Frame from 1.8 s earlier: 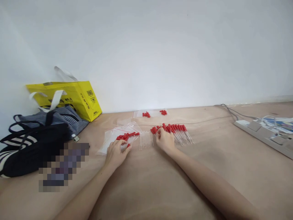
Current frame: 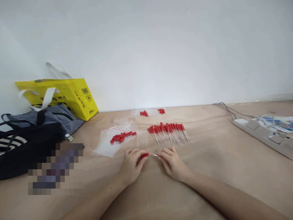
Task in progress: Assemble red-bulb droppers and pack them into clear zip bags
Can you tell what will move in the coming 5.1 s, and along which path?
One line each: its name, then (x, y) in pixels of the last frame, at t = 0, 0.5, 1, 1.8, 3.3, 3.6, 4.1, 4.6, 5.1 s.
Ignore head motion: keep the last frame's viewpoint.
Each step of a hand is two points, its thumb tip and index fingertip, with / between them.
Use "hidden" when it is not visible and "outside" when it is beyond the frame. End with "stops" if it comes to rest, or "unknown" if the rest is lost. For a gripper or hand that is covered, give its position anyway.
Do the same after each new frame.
red rubber bulb: (144, 156) (143, 159) (145, 164) (151, 135) (148, 132) stops
clear glass dropper tube: (155, 155) (153, 158) (154, 162) (156, 141) hidden hidden hidden hidden hidden
red rubber bulb: hidden hidden hidden hidden hidden hidden (110, 141) (141, 152) (144, 154)
clear glass dropper tube: hidden hidden hidden hidden (167, 144) (165, 146) (164, 146) (159, 149) (154, 154)
left hand: (146, 157)/(148, 156) (146, 158)/(148, 160) (149, 163)/(150, 166) (121, 142)/(120, 141) (119, 139)/(119, 140) (122, 139)/(119, 139) (112, 141)/(114, 140) (142, 154)/(143, 153) (146, 156)/(147, 155)
right hand: (160, 157)/(153, 155) (160, 160)/(153, 159) (160, 162)/(153, 164) (159, 145)/(155, 143) (169, 146)/(167, 147) (167, 149)/(164, 150) (166, 149)/(164, 150) (164, 152)/(159, 152) (159, 156)/(154, 156)

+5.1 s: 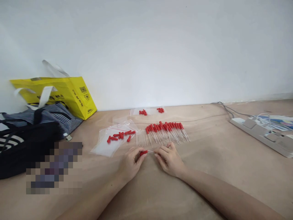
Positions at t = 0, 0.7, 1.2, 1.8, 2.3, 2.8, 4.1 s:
red rubber bulb: (143, 153) (144, 159) (143, 157) (152, 135) hidden hidden hidden
clear glass dropper tube: (153, 152) (152, 158) (152, 156) (154, 140) hidden hidden hidden
red rubber bulb: (109, 140) (109, 140) (109, 140) hidden hidden (110, 141) (142, 151)
clear glass dropper tube: hidden hidden hidden hidden hidden (144, 140) (154, 150)
left hand: (145, 154)/(146, 153) (147, 158)/(148, 161) (147, 157)/(148, 159) (119, 138)/(118, 134) (118, 140)/(116, 136) (115, 139)/(113, 137) (143, 152)/(145, 151)
right hand: (158, 154)/(153, 155) (158, 158)/(153, 159) (155, 157)/(151, 158) (153, 137)/(152, 135) (149, 135)/(149, 136) (147, 137)/(148, 137) (163, 152)/(160, 155)

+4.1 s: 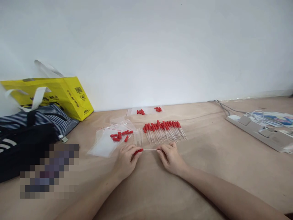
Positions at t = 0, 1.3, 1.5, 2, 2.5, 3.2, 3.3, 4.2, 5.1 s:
red rubber bulb: (139, 151) (142, 160) (142, 161) (140, 147) (154, 129) hidden hidden hidden hidden
clear glass dropper tube: (152, 150) (151, 158) (150, 159) (150, 149) (156, 135) hidden hidden hidden hidden
red rubber bulb: hidden hidden hidden hidden hidden (116, 139) (116, 139) (117, 138) (141, 150)
clear glass dropper tube: hidden hidden hidden hidden hidden hidden hidden (140, 139) (150, 151)
left hand: (140, 152)/(142, 151) (144, 160)/(145, 163) (144, 161)/(146, 164) (138, 149)/(139, 144) (121, 141)/(120, 140) (118, 140)/(119, 141) (119, 140)/(119, 142) (120, 138)/(122, 138) (141, 151)/(143, 152)
right hand: (160, 151)/(158, 154) (157, 158)/(153, 161) (156, 159)/(152, 162) (155, 152)/(151, 151) (155, 134)/(155, 134) (153, 135)/(153, 136) (153, 135)/(153, 136) (141, 136)/(143, 138) (158, 153)/(153, 154)

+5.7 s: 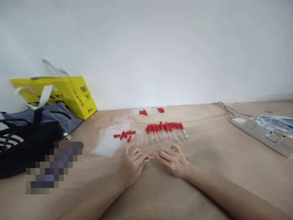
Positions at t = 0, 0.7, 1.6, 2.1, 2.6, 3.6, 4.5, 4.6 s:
red rubber bulb: (146, 158) (147, 160) (147, 144) (158, 128) hidden hidden hidden hidden
clear glass dropper tube: (152, 158) (152, 158) (155, 148) (160, 135) hidden hidden hidden hidden
red rubber bulb: hidden hidden hidden hidden hidden (136, 144) (145, 151) (146, 150)
clear glass dropper tube: hidden hidden hidden hidden (143, 139) (159, 148) (156, 150) (156, 150)
pile of red rubber bulbs: (125, 134) (125, 134) (125, 134) (125, 134) (130, 135) (140, 142) stops
clear zip bag: hidden hidden (116, 141) (116, 141) (117, 140) (124, 146) (121, 150) (121, 150)
left hand: (147, 157)/(148, 161) (147, 158)/(149, 161) (141, 148)/(142, 140) (125, 140)/(124, 136) (128, 132)/(129, 131) (140, 148)/(140, 139) (143, 152)/(143, 152) (143, 153)/(144, 152)
right hand: (162, 158)/(156, 155) (158, 158)/(153, 160) (158, 150)/(155, 149) (159, 132)/(159, 132) (145, 138)/(148, 138) (162, 153)/(165, 152) (164, 151)/(158, 148) (164, 152)/(158, 149)

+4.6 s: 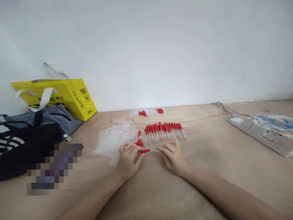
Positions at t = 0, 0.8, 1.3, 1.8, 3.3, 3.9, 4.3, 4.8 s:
red rubber bulb: (145, 151) (146, 152) (145, 153) (147, 156) (149, 134) (164, 129) hidden hidden
clear glass dropper tube: (155, 150) (155, 151) (154, 153) (153, 156) (157, 140) (166, 136) hidden hidden
left hand: (142, 154)/(142, 153) (144, 154)/(149, 152) (146, 154)/(148, 153) (146, 156)/(150, 156) (144, 151)/(141, 137) (139, 148)/(139, 141) (134, 145)/(136, 141) (134, 144)/(135, 145)
right hand: (163, 152)/(156, 149) (162, 154)/(155, 150) (161, 155)/(154, 153) (164, 157)/(152, 153) (161, 143)/(159, 143) (165, 132)/(164, 133) (144, 145)/(148, 145) (143, 145)/(145, 146)

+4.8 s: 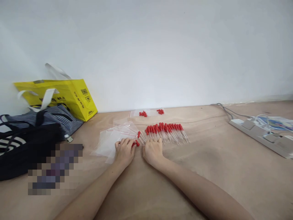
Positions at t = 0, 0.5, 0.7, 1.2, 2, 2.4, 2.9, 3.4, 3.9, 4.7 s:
red rubber bulb: (134, 144) (136, 143) (142, 146) (145, 146) (146, 153) (147, 155) (147, 156) (145, 154) (146, 155) (151, 129)
clear glass dropper tube: (145, 142) (156, 144) (157, 146) (154, 146) (153, 151) (154, 153) (153, 155) (152, 153) (153, 154) (153, 136)
left hand: (134, 144)/(136, 145) (138, 144)/(141, 142) (144, 148)/(140, 148) (145, 149)/(142, 149) (147, 153)/(148, 154) (148, 155)/(150, 157) (148, 155)/(149, 159) (148, 154)/(148, 156) (149, 155)/(150, 156) (135, 148)/(135, 141)
right hand: (144, 145)/(146, 146) (167, 150)/(158, 145) (164, 148)/(159, 149) (159, 149)/(155, 149) (164, 151)/(156, 151) (163, 152)/(157, 153) (160, 156)/(156, 157) (157, 152)/(154, 154) (156, 153)/(153, 156) (153, 134)/(153, 133)

